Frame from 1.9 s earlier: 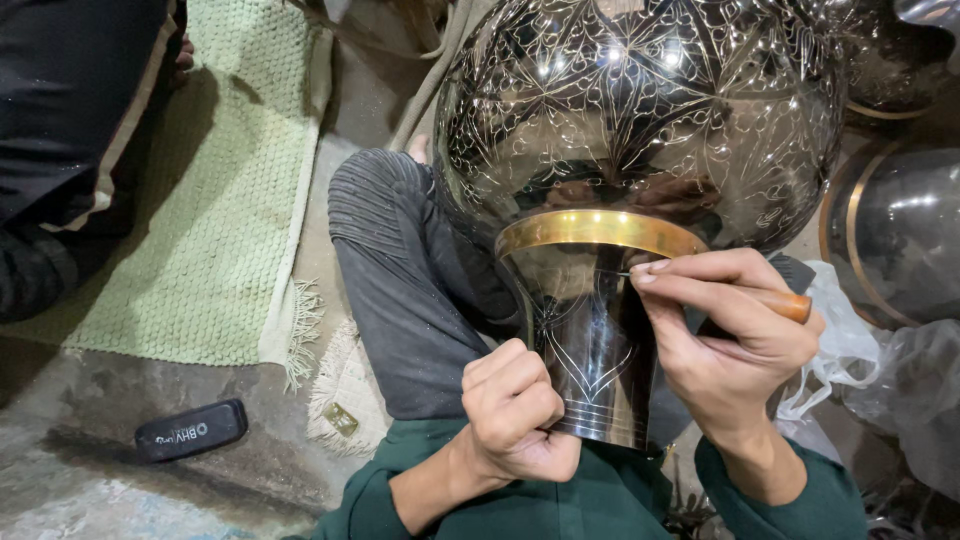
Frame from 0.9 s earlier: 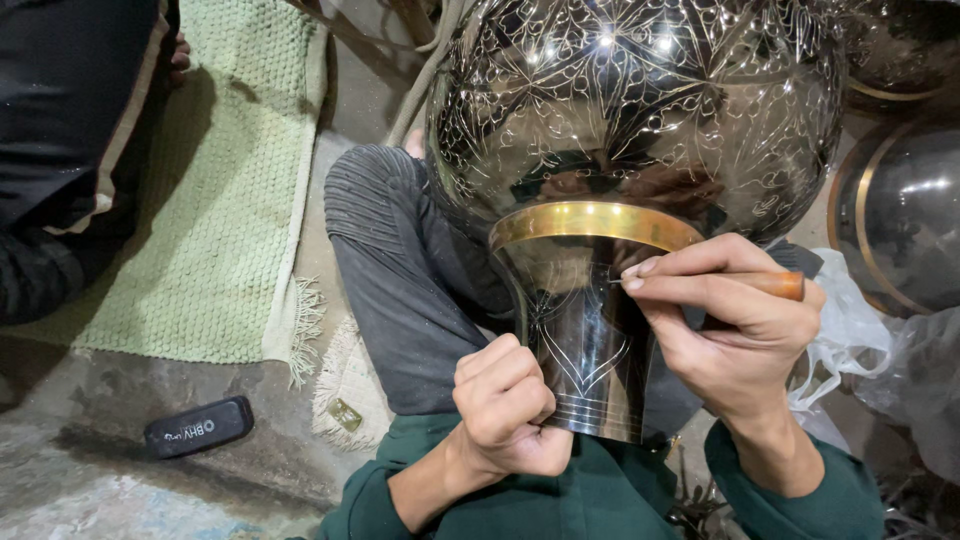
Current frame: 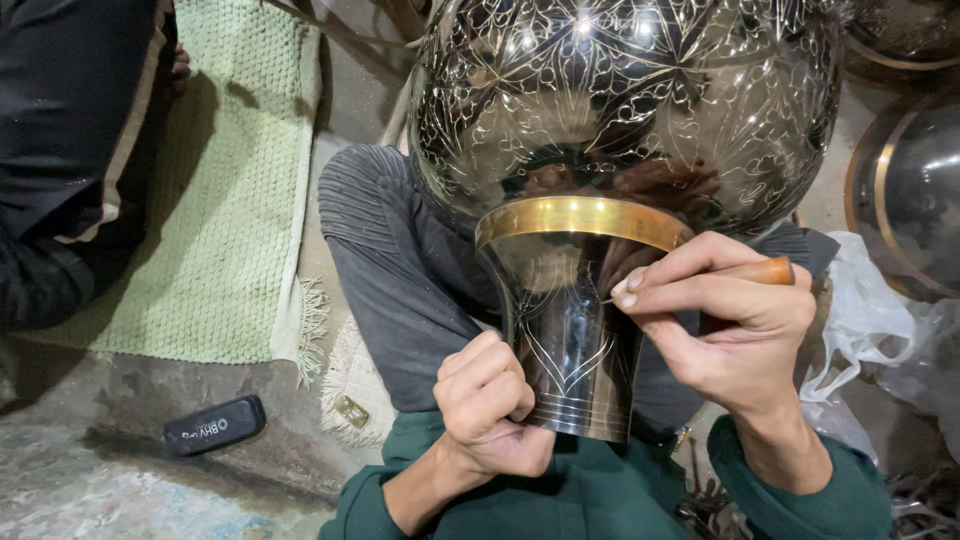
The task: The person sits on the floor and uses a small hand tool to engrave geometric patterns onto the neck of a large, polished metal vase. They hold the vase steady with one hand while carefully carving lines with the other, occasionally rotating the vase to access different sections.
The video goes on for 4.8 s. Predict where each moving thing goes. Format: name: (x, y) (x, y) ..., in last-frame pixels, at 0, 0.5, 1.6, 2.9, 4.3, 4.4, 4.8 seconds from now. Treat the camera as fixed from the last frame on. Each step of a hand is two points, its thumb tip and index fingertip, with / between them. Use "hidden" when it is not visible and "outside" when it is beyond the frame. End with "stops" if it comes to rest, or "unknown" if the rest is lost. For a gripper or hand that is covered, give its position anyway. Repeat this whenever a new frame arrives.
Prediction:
wooden-handled engraving tool: (701, 283) (709, 291) (716, 321) (699, 333) (689, 360) (697, 348) (705, 293)
left hand: (542, 392)/(511, 409) (543, 386)/(509, 409) (535, 398)/(509, 409) (542, 389)/(511, 409) (539, 395)/(509, 412) (537, 402)/(509, 412) (536, 410)/(508, 412)
right hand: (631, 296)/(631, 293) (643, 311)/(647, 310) (665, 302)/(690, 301) (651, 312)/(669, 320) (630, 342)/(643, 349) (643, 331)/(657, 338) (625, 273)/(640, 274)

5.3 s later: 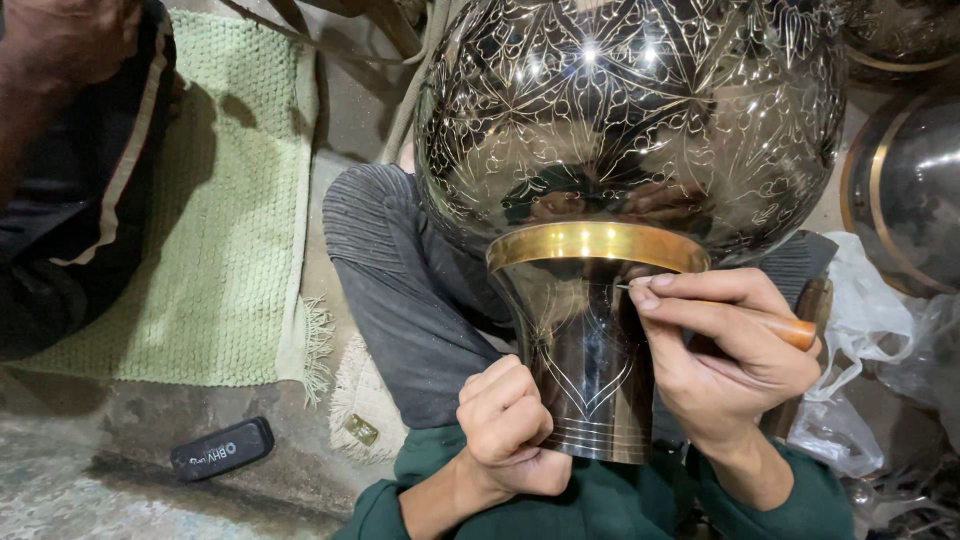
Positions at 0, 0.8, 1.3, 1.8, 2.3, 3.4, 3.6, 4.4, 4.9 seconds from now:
wooden-handled engraving tool: (717, 312) (720, 308) (725, 312) (730, 314) (730, 317) (726, 336) (723, 337) (717, 347) (715, 362)
left hand: (556, 432)/(528, 429) (554, 431)/(525, 431) (554, 421)/(524, 431) (557, 415)/(525, 432) (554, 419)/(525, 431) (551, 419)/(526, 428) (551, 419)/(525, 428) (563, 406)/(527, 430) (561, 411)/(530, 429)
right hand: (633, 285)/(648, 290) (648, 306)/(653, 303) (653, 310)/(660, 312) (656, 320)/(668, 322) (661, 328)/(674, 334) (677, 313)/(690, 324) (675, 314)/(691, 326) (664, 325)/(680, 339) (655, 339)/(671, 356)

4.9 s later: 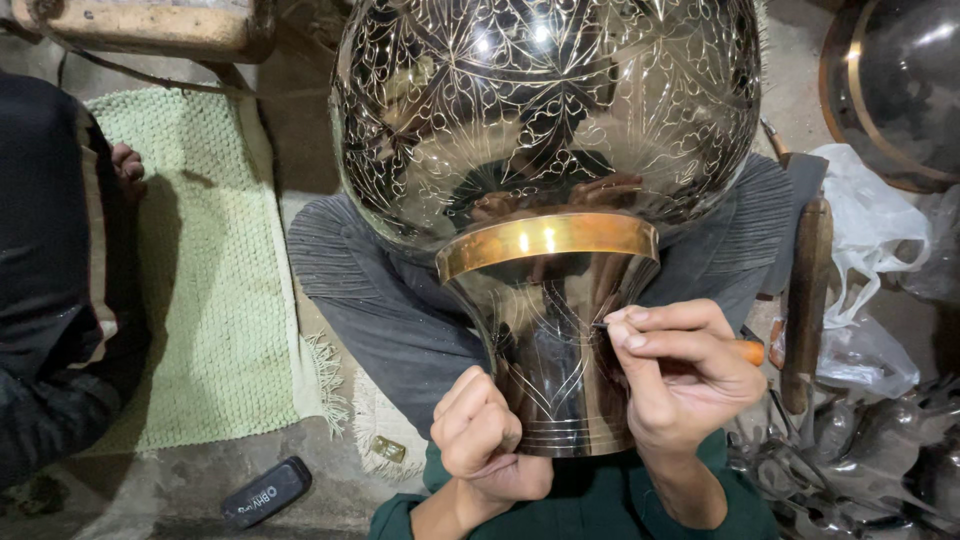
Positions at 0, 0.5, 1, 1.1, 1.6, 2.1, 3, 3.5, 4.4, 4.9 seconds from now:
large engraved metal vase: (546, 171) (554, 173) (553, 175) (551, 173) (571, 151) (558, 158) (563, 156) (567, 156) (565, 163) (568, 167)
wooden-handled engraving tool: (679, 337) (704, 317) (744, 265) (742, 257) (774, 197) (826, 98) (769, 160) (792, 167) (648, 303) (617, 308)
left hand: (534, 416)/(502, 442) (535, 443)/(504, 438) (328, 115)/(332, 95) (311, 46)/(342, 31) (348, 25)/outside (349, 160)/(385, 128) (332, 103)/(366, 61) (341, 154)/(380, 124) (556, 436)/(526, 456) (544, 441)/(518, 459)
right hand: (617, 324)/(634, 340) (657, 323)/(673, 335) (755, 248)/(743, 224) (759, 225)/(733, 215) (748, 135)/(706, 121) (795, 77)/(785, 43) (783, 96)/(742, 102) (793, 99)/(778, 74) (576, 301)/(582, 277) (549, 304)/(544, 297)

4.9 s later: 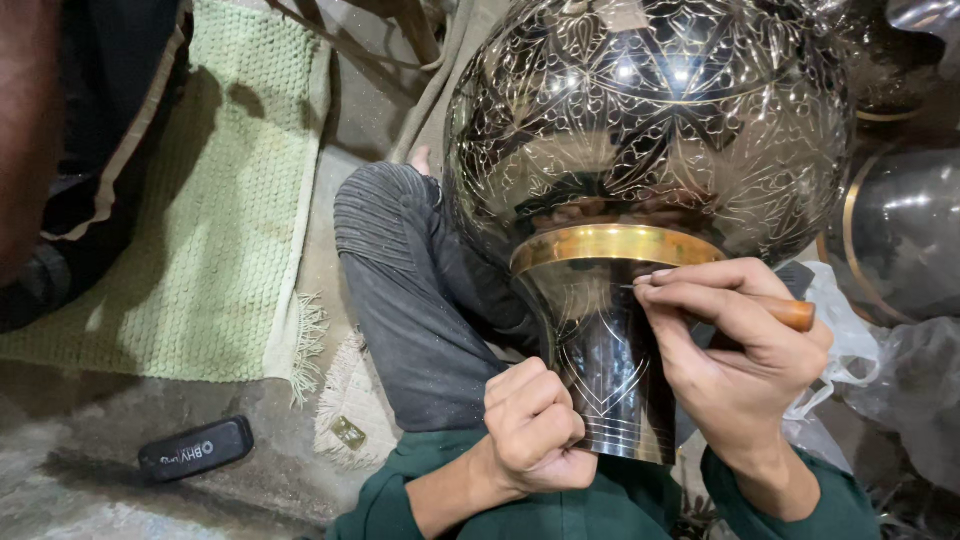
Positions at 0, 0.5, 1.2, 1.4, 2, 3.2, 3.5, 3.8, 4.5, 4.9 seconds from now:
wooden-handled engraving tool: (720, 300) (720, 303) (722, 302) (720, 300) (725, 303) (747, 317) (765, 327) (762, 342) (756, 345) (754, 343)
right hand: (645, 288)/(656, 276) (644, 283)/(656, 284) (644, 289)/(655, 286) (649, 296)/(652, 292) (669, 316)/(658, 310) (685, 336)/(688, 337) (702, 328)/(719, 334) (712, 323)/(726, 340) (708, 319)/(720, 335) (707, 319)/(725, 329)

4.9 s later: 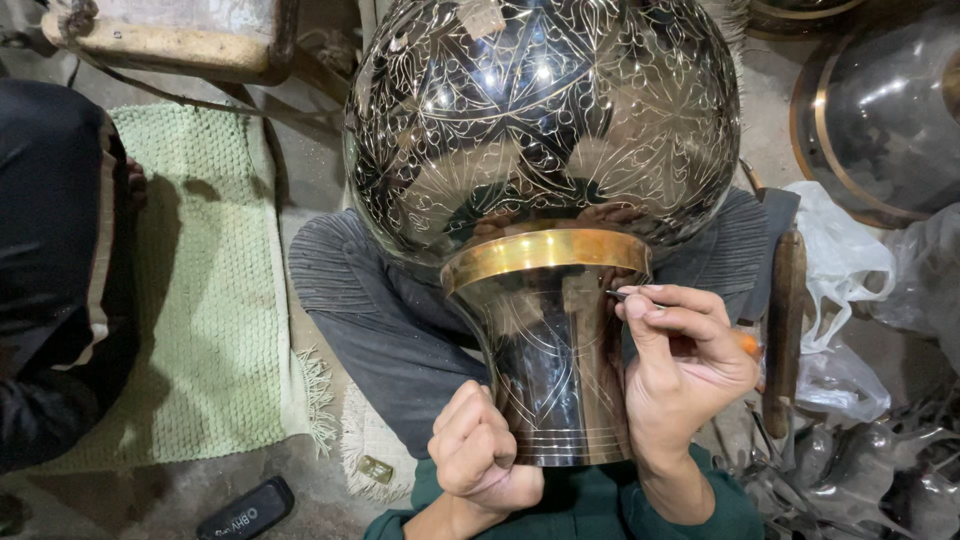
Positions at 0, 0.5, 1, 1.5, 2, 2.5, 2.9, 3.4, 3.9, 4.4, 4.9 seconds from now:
large engraved metal vase: (545, 193) (541, 193) (540, 194) (542, 193) (542, 195) (539, 203) (521, 200) (524, 201) (528, 200) (532, 198) (538, 196)
wooden-handled engraving tool: (681, 320) (679, 323) (677, 331) (671, 343) (666, 359) (658, 313) (608, 297) (613, 305) (617, 300) (626, 301) (639, 301)
right hand: (631, 305)/(649, 312) (625, 306)/(641, 324) (622, 316)/(637, 334) (615, 327)/(626, 348) (600, 347)/(613, 368) (591, 317)/(602, 330) (545, 300)/(549, 302) (544, 296)/(554, 310) (565, 311)/(554, 313) (565, 312)/(565, 320) (580, 318)/(581, 327)

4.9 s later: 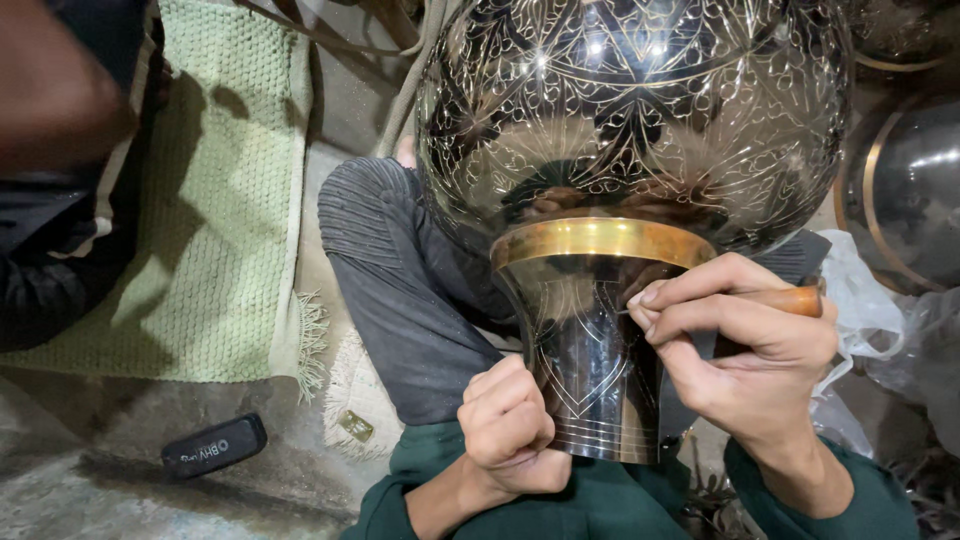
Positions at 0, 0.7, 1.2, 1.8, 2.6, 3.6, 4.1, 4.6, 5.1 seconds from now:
wooden-handled engraving tool: (722, 306) (730, 311) (736, 317) (751, 330) (742, 329) (732, 343) (730, 354) (731, 350) (784, 303)
left hand: (557, 430)/(533, 435) (557, 428)/(530, 432) (560, 431)/(533, 431) (553, 433)/(531, 430) (555, 437)/(529, 431) (555, 436)/(528, 431) (559, 435)/(532, 430) (560, 432)/(535, 430) (428, 148)/(436, 157)
right hand: (647, 313)/(653, 321) (660, 320)/(667, 332) (668, 314)/(685, 331) (691, 300)/(708, 322) (687, 302)/(700, 322) (671, 312)/(684, 336) (661, 326)/(673, 347) (667, 338)/(679, 356) (806, 267)/(776, 262)

